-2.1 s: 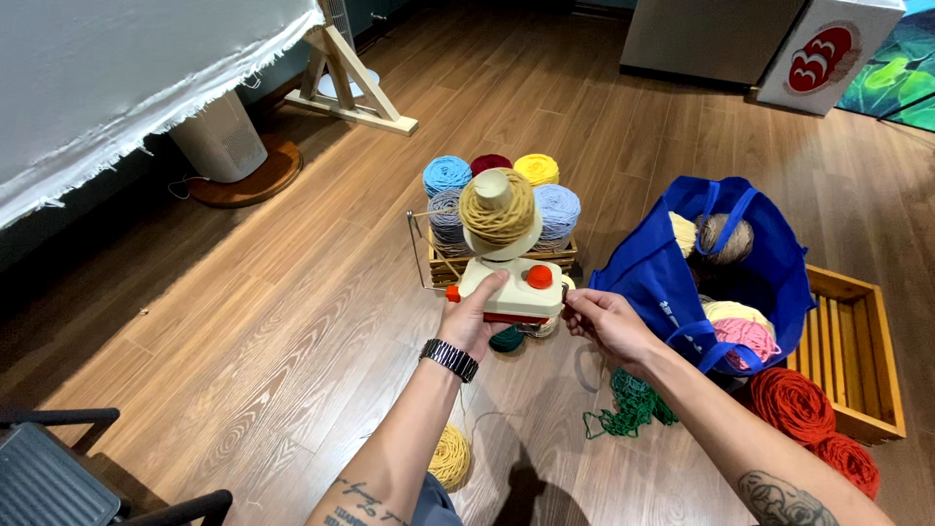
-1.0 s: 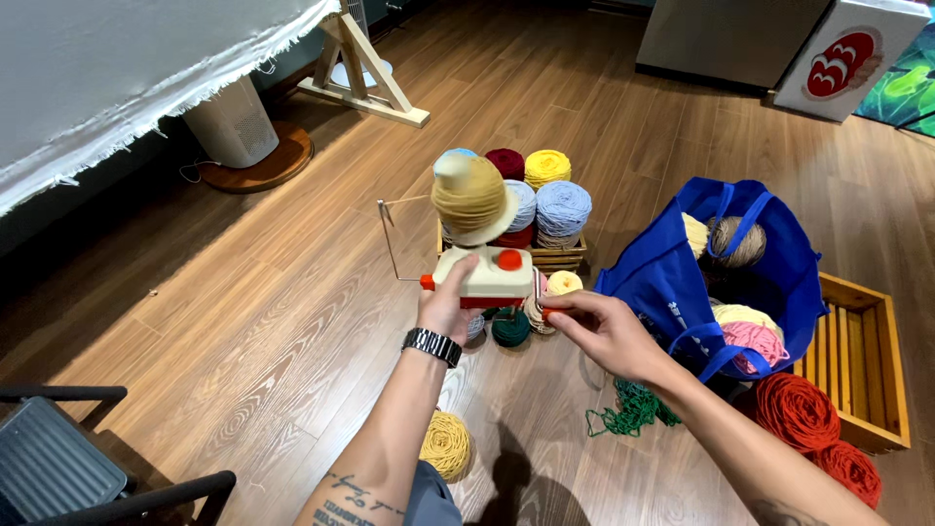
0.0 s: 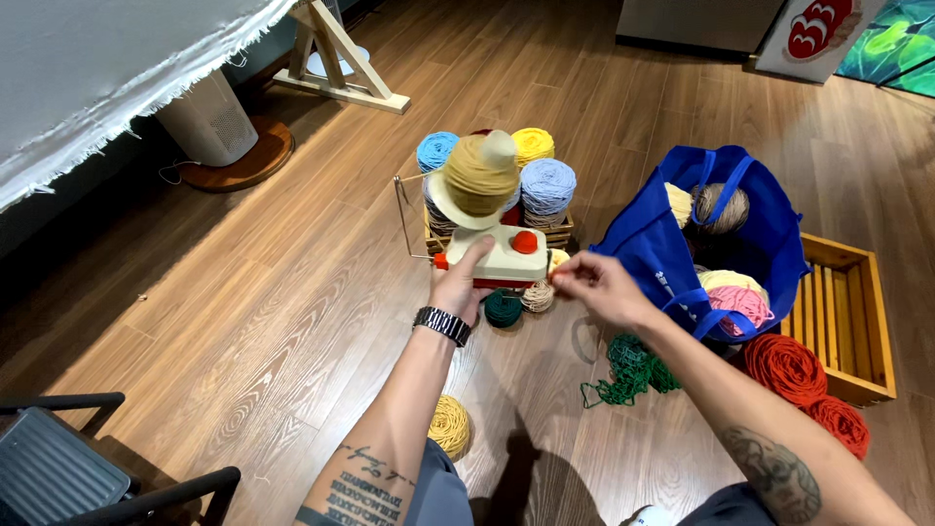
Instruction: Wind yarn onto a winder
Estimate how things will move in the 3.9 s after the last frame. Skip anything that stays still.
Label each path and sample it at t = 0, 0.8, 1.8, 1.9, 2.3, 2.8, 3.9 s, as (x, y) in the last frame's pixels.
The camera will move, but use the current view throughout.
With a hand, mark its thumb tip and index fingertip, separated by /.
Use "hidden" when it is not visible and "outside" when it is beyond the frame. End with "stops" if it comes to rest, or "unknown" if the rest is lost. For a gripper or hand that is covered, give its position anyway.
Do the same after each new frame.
cream and red yarn winder: (500, 254) (514, 261) (525, 267) (526, 267) (521, 271) (509, 267) (510, 264)
mustard yarn wound on a spindle: (481, 174) (498, 181) (517, 188) (522, 189) (520, 190) (508, 189) (503, 184)
left hand: (501, 232)/(471, 235) (515, 243)/(482, 241) (527, 246)/(493, 249) (530, 247)/(497, 248) (529, 247)/(490, 249) (512, 245)/(477, 250) (514, 243)/(482, 245)
right hand: (551, 283)/(550, 270) (566, 283)/(564, 273) (593, 230)/(595, 216) (596, 233)/(597, 218) (594, 239)/(594, 225) (577, 272)/(573, 260) (554, 305)/(555, 296)

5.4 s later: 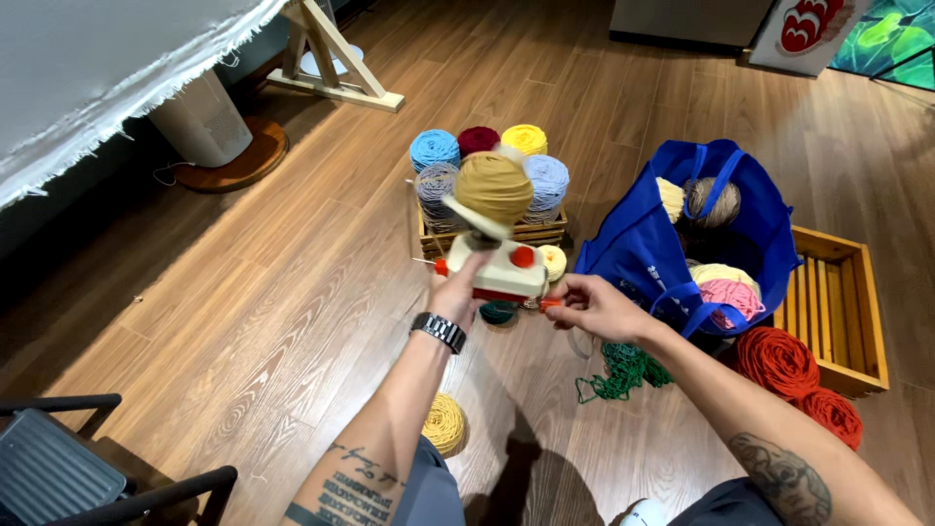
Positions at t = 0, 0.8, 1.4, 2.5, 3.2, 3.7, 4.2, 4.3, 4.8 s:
cream and red yarn winder: (501, 267) (495, 263) (523, 273) (502, 260) (505, 255) (528, 264) (519, 266) (528, 270) (510, 267)
mustard yarn wound on a spindle: (492, 187) (485, 183) (529, 191) (500, 177) (502, 176) (537, 185) (518, 184) (529, 190) (510, 187)
left hand: (501, 245)/(472, 250) (496, 238)/(464, 241) (535, 246)/(494, 246) (505, 237)/(477, 241) (509, 230)/(479, 234) (533, 242)/(497, 239) (522, 245)/(487, 246) (529, 252)/(494, 252) (512, 242)/(476, 250)
right hand: (545, 313)/(546, 302) (557, 296)/(554, 286) (591, 237)/(595, 223) (548, 311)/(552, 302) (550, 309)/(554, 297) (591, 232)/(597, 218) (566, 286)/(567, 276) (581, 267)/(582, 255) (555, 314)/(553, 311)

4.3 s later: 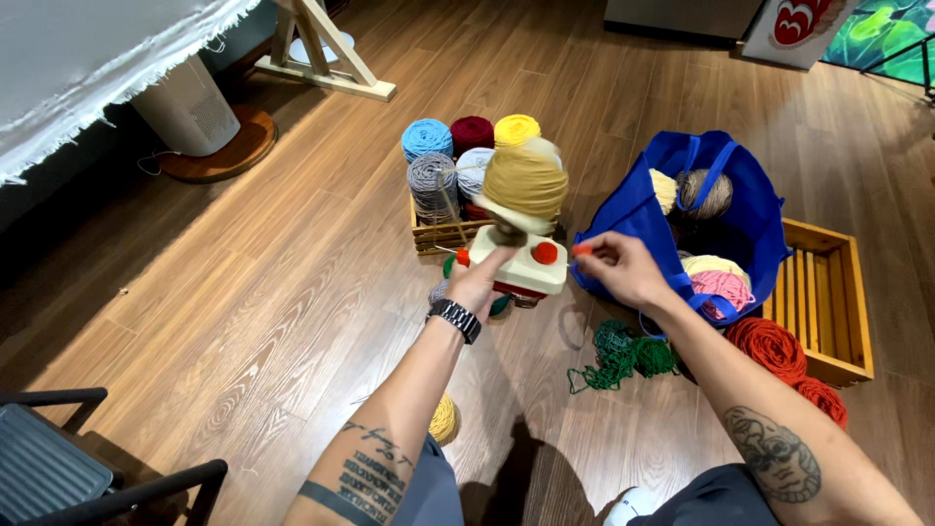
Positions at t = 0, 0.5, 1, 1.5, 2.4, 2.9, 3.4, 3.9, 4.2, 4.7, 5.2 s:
cream and red yarn winder: (523, 262) (505, 258) (516, 263) (521, 264) (514, 262) (508, 254) (487, 250) (513, 258) (490, 249) (517, 255) (486, 248)
mustard yarn wound on a spindle: (524, 180) (505, 177) (518, 182) (522, 181) (518, 183) (500, 173) (475, 167) (503, 174) (485, 168) (514, 170) (475, 161)
left hand: (525, 243)/(489, 244) (508, 233)/(471, 241) (514, 247)/(478, 250) (528, 240)/(494, 243) (515, 236)/(484, 235) (511, 234)/(482, 234) (488, 225)/(460, 232) (514, 238)/(484, 235) (488, 229)/(459, 225) (509, 240)/(477, 234) (484, 227)/(457, 232)
right hand: (576, 258)/(577, 246) (550, 305)/(548, 302) (587, 242)/(584, 233) (574, 257)/(574, 245) (582, 238)/(579, 229) (564, 257)/(562, 247) (544, 296)/(540, 291) (572, 235)/(571, 221) (552, 272)/(549, 260) (567, 237)/(567, 224) (544, 294)/(543, 288)

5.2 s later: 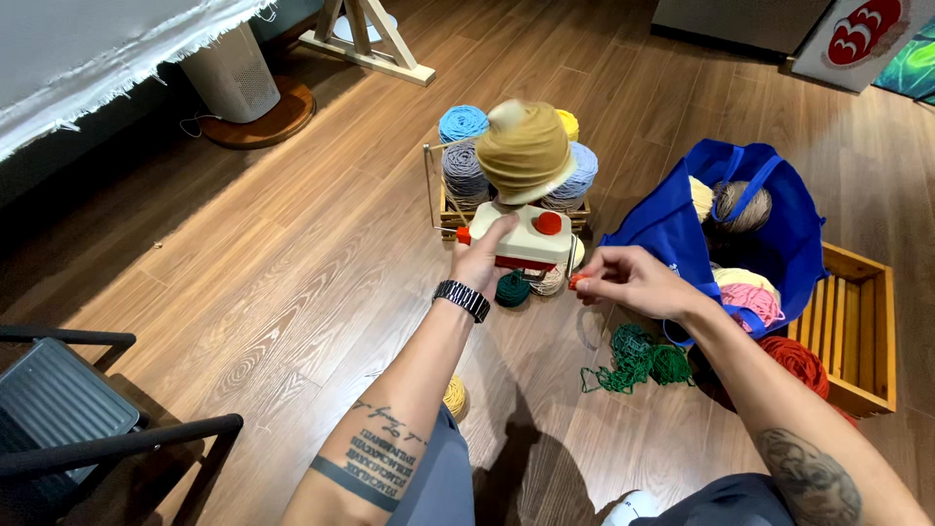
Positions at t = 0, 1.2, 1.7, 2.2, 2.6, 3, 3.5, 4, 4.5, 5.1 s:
cream and red yarn winder: (523, 235) (535, 254) (535, 263) (543, 284) (545, 303) (539, 310) (539, 311) (543, 297) (544, 292) (544, 309)
mustard yarn wound on a spindle: (523, 148) (540, 169) (552, 176) (577, 201) (595, 232) (597, 245) (595, 246) (582, 225) (573, 216) (596, 246)
left hand: (526, 213)/(494, 218) (539, 230)/(510, 230) (543, 237)/(512, 236) (554, 252)/(498, 234) (556, 272)/(509, 242) (546, 279)/(526, 265) (545, 268)/(534, 289) (548, 262)/(525, 272) (550, 259)/(521, 257) (554, 279)/(523, 271)
right hand: (575, 287)/(575, 281) (594, 238)/(593, 235) (601, 228)/(596, 220) (683, 169)/(681, 175) (705, 164)/(723, 149) (721, 185)/(739, 176) (619, 269)/(607, 250) (657, 222)/(650, 222) (595, 231)/(602, 232) (622, 214)/(615, 200)

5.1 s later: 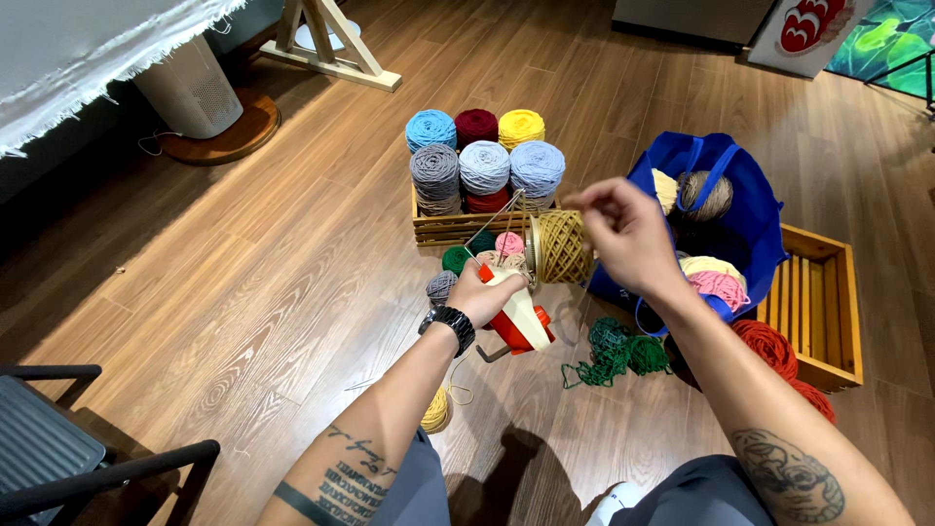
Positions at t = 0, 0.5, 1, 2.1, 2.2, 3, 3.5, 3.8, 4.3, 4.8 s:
cream and red yarn winder: (517, 311) (502, 284) (514, 301) (504, 357) (504, 356) (498, 347) (496, 340) stops
mustard yarn wound on a spindle: (562, 245) (525, 207) (559, 222) (589, 340) (589, 343) (583, 314) (577, 297) (579, 301) (574, 288) (573, 284)
left hand: (524, 281)/(494, 274) (509, 244)/(485, 263) (507, 261)/(515, 280) (529, 321)/(510, 334) (527, 321)/(510, 337) (522, 307)/(510, 325) (519, 290)/(507, 310) (519, 296)/(507, 314) (515, 287)/(504, 304) (514, 285)/(507, 303)
right hand: (584, 213)/(576, 199) (571, 257)/(568, 248) (573, 265)/(569, 267) (553, 299)/(540, 272) (550, 315)/(544, 309) (572, 309)/(556, 302) (583, 287)/(565, 294) (584, 271)/(564, 285) (596, 252)/(571, 266) (615, 254)/(621, 266)

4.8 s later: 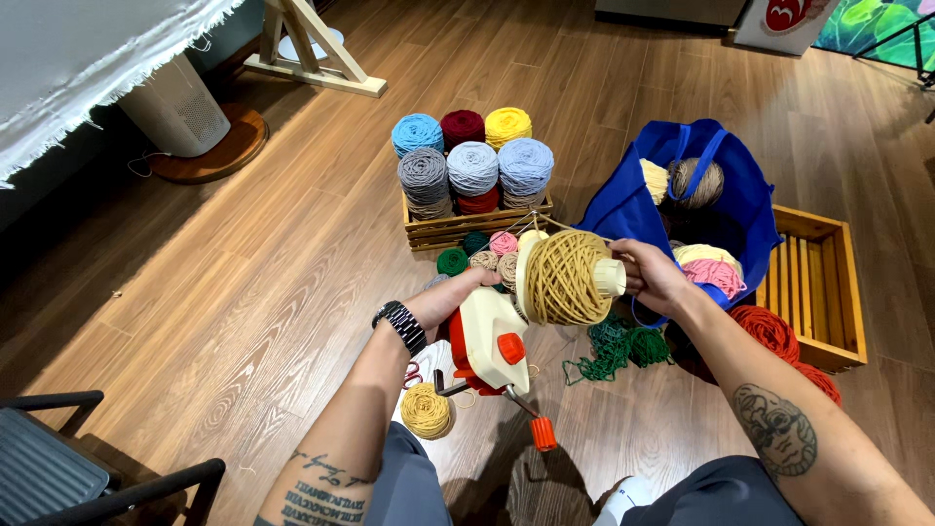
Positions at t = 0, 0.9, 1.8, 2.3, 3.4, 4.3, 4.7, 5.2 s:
cream and red yarn winder: (489, 335) (495, 338) (490, 338) (489, 324) (495, 343) (519, 307) (507, 284) (498, 269)
mustard yarn wound on a spindle: (568, 278) (576, 283) (572, 283) (555, 262) (574, 292) (547, 210) (507, 189) (494, 177)
left hand: (507, 282)/(502, 301) (512, 284)/(510, 308) (510, 281)/(514, 301) (501, 271)/(498, 292) (519, 290)/(513, 309) (508, 262)/(518, 262) (487, 249)/(495, 238) (495, 242)/(480, 237)
right hand: (610, 244)/(616, 256) (572, 290)/(563, 268) (557, 278)/(549, 262) (568, 256)/(558, 254) (571, 254)/(558, 259) (527, 321)/(517, 324) (535, 327)/(526, 282) (560, 258)/(552, 260)

